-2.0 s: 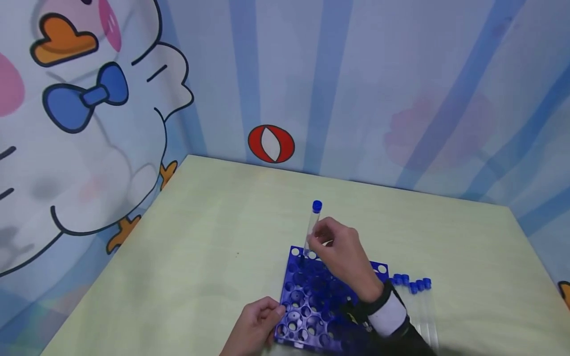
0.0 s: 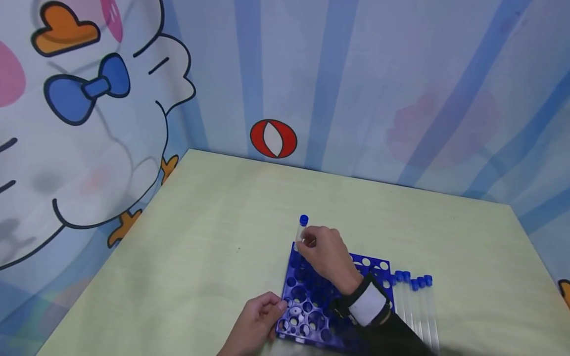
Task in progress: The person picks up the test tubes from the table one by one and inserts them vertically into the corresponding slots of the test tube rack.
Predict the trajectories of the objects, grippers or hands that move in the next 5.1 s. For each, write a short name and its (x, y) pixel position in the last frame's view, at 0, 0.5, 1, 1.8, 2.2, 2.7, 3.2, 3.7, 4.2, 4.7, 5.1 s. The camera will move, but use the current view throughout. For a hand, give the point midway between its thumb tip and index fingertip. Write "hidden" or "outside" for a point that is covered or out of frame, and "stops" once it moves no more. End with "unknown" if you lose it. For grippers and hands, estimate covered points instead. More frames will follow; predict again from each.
clear test tube with blue cap: (434, 318) (434, 318) (434, 318) (434, 318) (434, 318) (434, 318) (434, 318) (434, 318) (448, 325) stops
right hand: (296, 237) (296, 239) (296, 239) (319, 245) (351, 255) (392, 265) (414, 283) (423, 296) (424, 303) stops

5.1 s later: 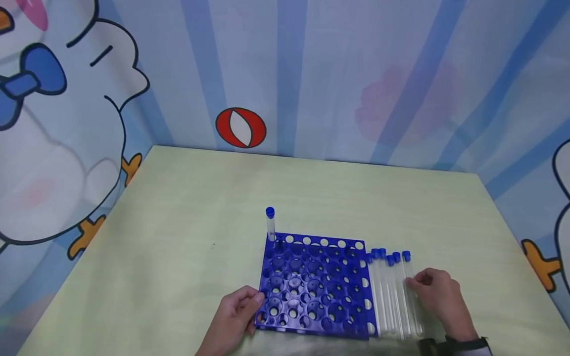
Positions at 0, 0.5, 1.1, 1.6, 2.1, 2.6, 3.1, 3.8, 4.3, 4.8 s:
clear test tube with blue cap: (414, 295) (414, 291) (407, 272) (404, 266) (400, 262) (403, 251) (377, 236) (332, 224) (310, 221) (295, 220)
right hand: (401, 274) (400, 270) (396, 253) (394, 244) (396, 248) (398, 242) (372, 228) (330, 218) (307, 217) (293, 216)

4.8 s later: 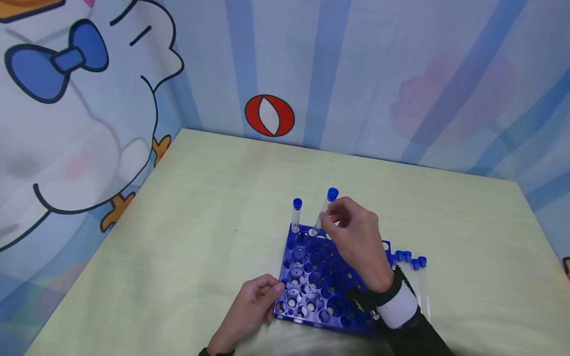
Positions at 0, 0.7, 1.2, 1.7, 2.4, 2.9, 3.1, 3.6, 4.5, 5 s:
clear test tube with blue cap: (322, 215) (314, 221) stops
clear test tube with blue cap: (426, 300) (426, 300) (426, 300) (426, 300) (426, 300) (426, 300) (426, 300) (426, 300) (436, 295) (438, 294)
right hand: (320, 211) (311, 216) (311, 219) (311, 220) (335, 226) (384, 240) (399, 248) (416, 268) (420, 286) (420, 283)

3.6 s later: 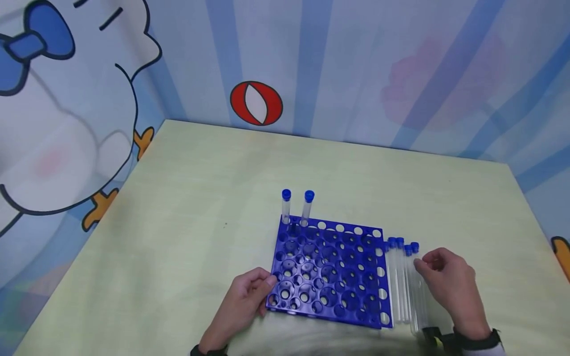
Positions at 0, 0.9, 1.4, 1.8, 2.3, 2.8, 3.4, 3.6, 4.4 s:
clear test tube with blue cap: (420, 288) (428, 289) (429, 288) (434, 279) (441, 262) (440, 267) (438, 262) (431, 254) (390, 226)
right hand: (408, 255) (413, 273) (413, 270) (421, 258) (428, 254) (428, 255) (423, 250) (418, 244) (378, 221)

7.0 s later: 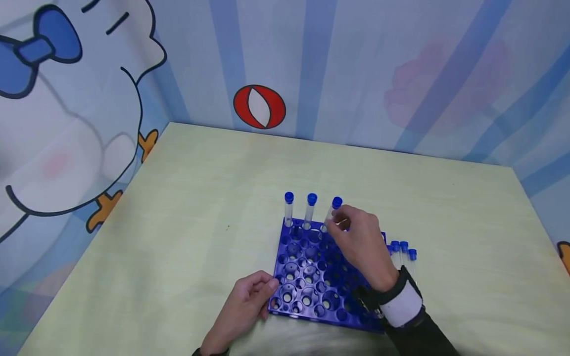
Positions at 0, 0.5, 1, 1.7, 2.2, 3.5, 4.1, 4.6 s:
clear test tube with blue cap: (415, 279) (415, 279) (415, 279) (415, 279) (415, 279) (429, 287) (441, 278) (443, 266)
right hand: (323, 218) (324, 219) (335, 220) (397, 239) (409, 275) (413, 277) (422, 268) (427, 263)

